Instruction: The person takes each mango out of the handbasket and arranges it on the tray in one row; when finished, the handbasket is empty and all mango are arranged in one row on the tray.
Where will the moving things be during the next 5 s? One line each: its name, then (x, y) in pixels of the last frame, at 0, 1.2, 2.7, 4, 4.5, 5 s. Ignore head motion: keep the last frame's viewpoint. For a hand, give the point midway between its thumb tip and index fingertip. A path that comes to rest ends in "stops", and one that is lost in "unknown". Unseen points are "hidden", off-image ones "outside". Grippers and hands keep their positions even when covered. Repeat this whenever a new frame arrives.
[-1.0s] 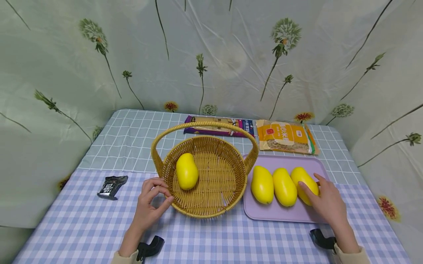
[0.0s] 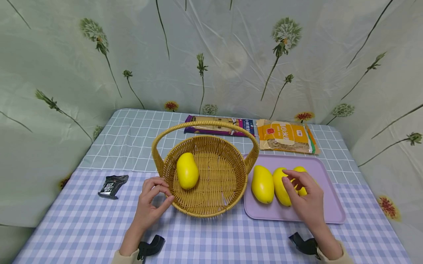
yellow mango: (187, 171) (187, 171) (187, 171) (193, 176) (197, 176) (199, 172)
right hand: (283, 177) (200, 176) (183, 168) (186, 174) (190, 173) (193, 168)

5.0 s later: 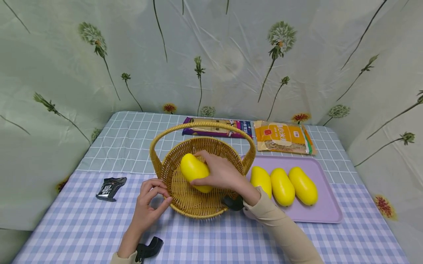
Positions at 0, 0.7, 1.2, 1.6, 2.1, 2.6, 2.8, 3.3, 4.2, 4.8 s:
yellow mango: (196, 173) (207, 172) (222, 180) (242, 182) (272, 176) (306, 167) (315, 166) (328, 166) (325, 177) (322, 181)
right hand: (191, 169) (204, 169) (222, 179) (244, 182) (277, 175) (311, 167) (320, 165) (332, 167) (330, 174) (326, 178)

